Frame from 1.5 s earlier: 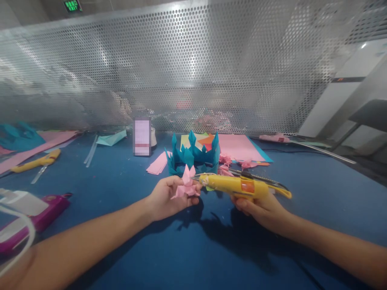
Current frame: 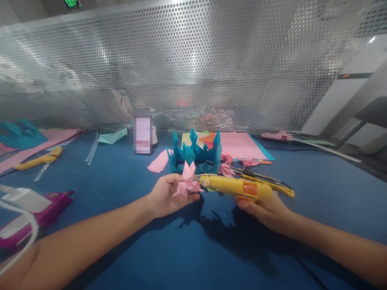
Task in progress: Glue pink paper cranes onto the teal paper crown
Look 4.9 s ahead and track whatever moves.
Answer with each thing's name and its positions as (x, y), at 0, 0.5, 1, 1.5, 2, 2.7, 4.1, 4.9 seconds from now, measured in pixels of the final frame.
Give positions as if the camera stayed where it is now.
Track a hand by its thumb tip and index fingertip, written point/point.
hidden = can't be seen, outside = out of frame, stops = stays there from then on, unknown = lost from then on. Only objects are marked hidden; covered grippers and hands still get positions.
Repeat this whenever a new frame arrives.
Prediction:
yellow hot glue gun: (240, 187) (241, 185) (242, 195) (241, 194) (241, 195) (241, 190) stops
pink paper crane: (189, 182) (189, 182) (190, 179) (192, 180) (189, 179) (185, 175) stops
left hand: (184, 180)/(198, 176) (186, 180)/(197, 177) (190, 179)/(197, 176) (191, 181)/(199, 178) (189, 179)/(196, 175) (183, 175)/(187, 172) stops
right hand: (234, 200)/(241, 206) (239, 198)/(243, 206) (240, 207)/(240, 209) (238, 207)/(240, 209) (236, 207)/(240, 208) (236, 202)/(240, 207) stops

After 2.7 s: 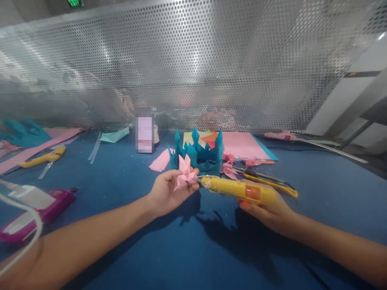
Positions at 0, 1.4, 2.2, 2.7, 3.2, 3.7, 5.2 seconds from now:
yellow hot glue gun: (243, 190) (241, 189) (242, 189) (242, 186) (242, 185) (243, 187) (216, 215)
pink paper crane: (186, 174) (185, 174) (186, 174) (186, 174) (186, 174) (186, 174) (172, 160)
left hand: (185, 174)/(189, 171) (183, 175)/(188, 172) (183, 175)/(189, 173) (183, 175)/(188, 173) (183, 176)/(189, 172) (183, 176)/(189, 171) (172, 162)/(172, 164)
right hand: (238, 202)/(243, 207) (237, 201)/(239, 206) (237, 200)/(237, 205) (236, 198)/(235, 201) (236, 197)/(233, 199) (237, 198)/(234, 200) (245, 212)/(218, 198)

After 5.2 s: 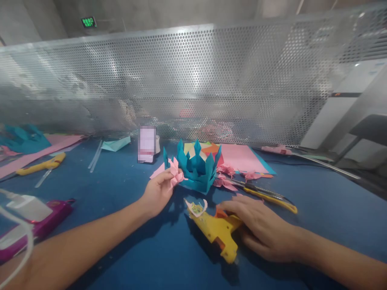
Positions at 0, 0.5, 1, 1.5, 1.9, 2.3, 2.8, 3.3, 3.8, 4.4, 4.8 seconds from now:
pink paper crane: (175, 172) (172, 170) (174, 169) (181, 162) (180, 165) (182, 167) (181, 164) (184, 166) (186, 168) stops
teal paper crown: (197, 169) (197, 169) (197, 169) (197, 163) (196, 161) (199, 159) (200, 161) stops
left hand: (175, 175)/(175, 176) (172, 173)/(172, 175) (172, 171)/(174, 171) (180, 164)/(182, 163) (180, 167)/(181, 166) (183, 169)/(182, 170) (182, 164)/(180, 165) (184, 166)/(181, 169) (186, 170)/(184, 173) stops
right hand: (247, 227)/(220, 212) (243, 230)/(221, 225) (193, 161)/(189, 142) (195, 157)/(193, 163) (198, 161)/(202, 157) (194, 169)/(199, 169) (196, 162)/(204, 166) (193, 163)/(202, 167) (192, 164)/(202, 169) (190, 165)/(199, 170) (189, 164)/(196, 170)

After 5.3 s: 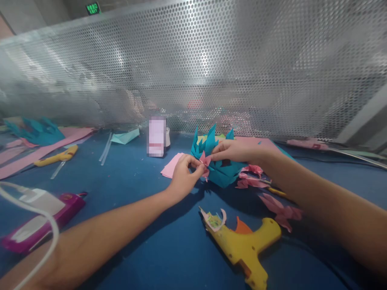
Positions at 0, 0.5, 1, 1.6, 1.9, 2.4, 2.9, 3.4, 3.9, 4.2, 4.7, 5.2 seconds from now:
left hand: (203, 166)/(201, 169) (204, 166)/(201, 170) (194, 160)/(194, 160) (202, 164)/(202, 163) (203, 163)/(203, 163) (203, 166)/(203, 167) (203, 167)/(204, 167) (204, 167)/(204, 166) (205, 166)/(207, 164) stops
right hand: (207, 160)/(213, 167) (209, 168)/(219, 167) (210, 157)/(217, 163) (209, 143)/(211, 125) (206, 153)/(206, 159) (204, 153)/(211, 161) (203, 155)/(209, 164) (204, 156)/(209, 163) (205, 158)/(202, 162) (205, 157)/(205, 162) (204, 158)/(205, 164) (204, 160)/(207, 165)

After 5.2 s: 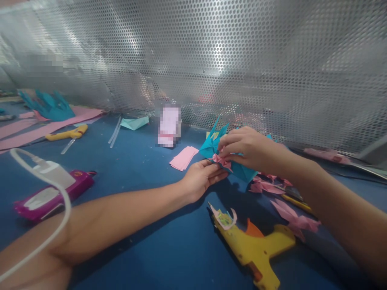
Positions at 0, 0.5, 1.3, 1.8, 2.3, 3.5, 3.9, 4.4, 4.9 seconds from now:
left hand: (221, 164)/(224, 161) (221, 164)/(224, 161) (221, 159)/(223, 159) (221, 158)/(221, 158) (221, 155)/(221, 156) (222, 156)/(221, 158) (224, 157)/(223, 157) (225, 158)/(221, 159) (228, 157)/(223, 159)
right hand: (221, 155)/(223, 161) (221, 155)/(222, 161) (220, 154)/(221, 160) (222, 154)/(220, 156) (220, 155)/(222, 162) (222, 150)/(223, 158) (223, 152)/(224, 159) (229, 147)/(230, 153) (228, 149)/(236, 159)

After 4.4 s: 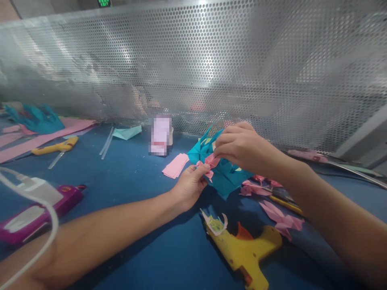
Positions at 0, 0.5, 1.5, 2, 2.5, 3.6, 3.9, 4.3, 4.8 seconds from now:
pink paper crane: (208, 166) (209, 166) (210, 165) (210, 166) (211, 166) (210, 163) (209, 161) (206, 159) (199, 159)
left hand: (212, 164)/(210, 166) (214, 163)/(211, 165) (215, 165)/(209, 168) (214, 164)/(208, 167) (218, 163)/(216, 164) (215, 168)/(212, 166) (214, 167)/(210, 165) (211, 165)/(206, 164) (218, 169)/(207, 157)

